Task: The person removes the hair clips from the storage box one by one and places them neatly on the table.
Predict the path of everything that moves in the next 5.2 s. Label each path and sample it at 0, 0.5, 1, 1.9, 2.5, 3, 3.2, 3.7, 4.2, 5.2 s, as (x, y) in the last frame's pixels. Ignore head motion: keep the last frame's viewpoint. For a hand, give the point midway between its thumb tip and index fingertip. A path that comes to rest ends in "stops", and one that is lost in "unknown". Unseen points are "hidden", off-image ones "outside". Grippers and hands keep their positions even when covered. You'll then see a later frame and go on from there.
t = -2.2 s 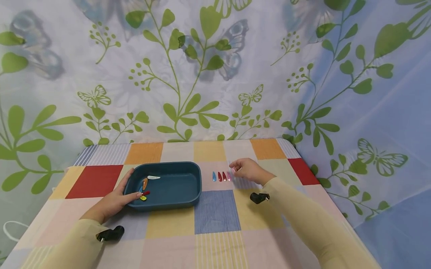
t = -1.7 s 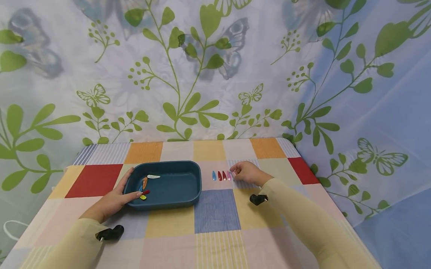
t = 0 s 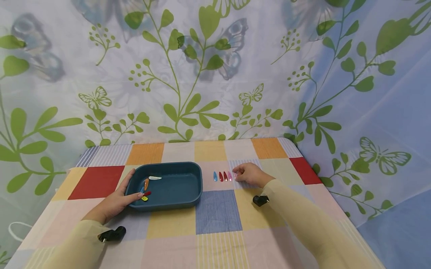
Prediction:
right hand: (238, 177) (237, 177) (237, 177) (237, 177) (238, 174) (212, 158) (196, 157) (165, 166) (152, 178) (149, 192)

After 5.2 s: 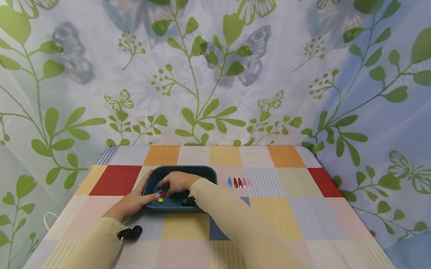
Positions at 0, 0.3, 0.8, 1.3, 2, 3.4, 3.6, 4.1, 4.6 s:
orange hair clip: hidden hidden hidden hidden hidden (161, 184) (161, 185) (163, 183) (174, 171)
right hand: (165, 194) (165, 195) (163, 197) (164, 197) (165, 194) (166, 190) (166, 188) (166, 184) (177, 174)

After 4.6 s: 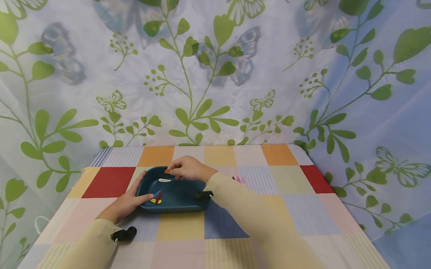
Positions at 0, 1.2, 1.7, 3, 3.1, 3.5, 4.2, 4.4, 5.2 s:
orange hair clip: (168, 171) (225, 160) (237, 163) (249, 176) (249, 177) (248, 179) stops
right hand: (171, 174) (225, 160) (237, 162) (251, 178) stops

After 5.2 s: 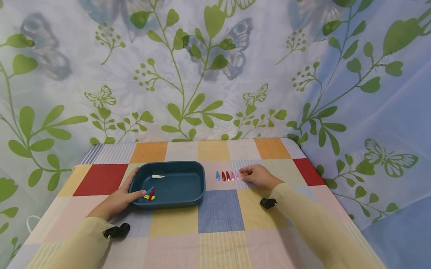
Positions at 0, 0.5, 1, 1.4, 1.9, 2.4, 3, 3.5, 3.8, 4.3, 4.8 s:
right hand: (244, 176) (244, 176) (244, 176) (245, 173) (231, 158) (195, 155) (168, 164) (157, 174) (156, 178) (154, 187) (155, 190)

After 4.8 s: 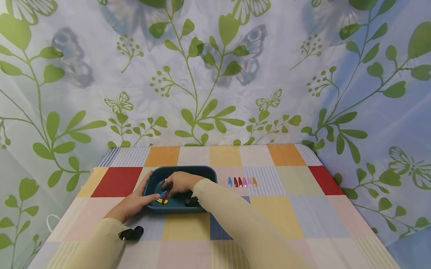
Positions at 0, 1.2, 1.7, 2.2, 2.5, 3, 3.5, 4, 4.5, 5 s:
blue hair clip: (163, 194) (162, 194) hidden hidden hidden hidden (169, 182) (180, 171) (195, 167) (211, 166)
right hand: (168, 193) (164, 197) (165, 196) (166, 194) (165, 190) (165, 189) (169, 181) (180, 173) (198, 167) (213, 165)

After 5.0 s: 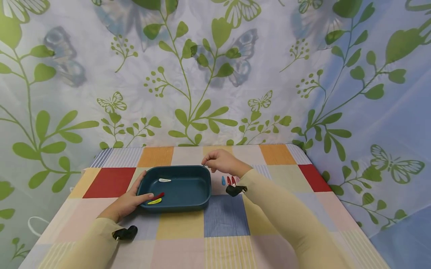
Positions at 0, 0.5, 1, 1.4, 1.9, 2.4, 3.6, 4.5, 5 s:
blue hair clip: (205, 164) (218, 160) (230, 159) (238, 160) (249, 163) (254, 169) (253, 179) stops
right hand: (207, 164) (219, 159) (231, 158) (241, 160) (250, 164) (257, 169) (256, 179) stops

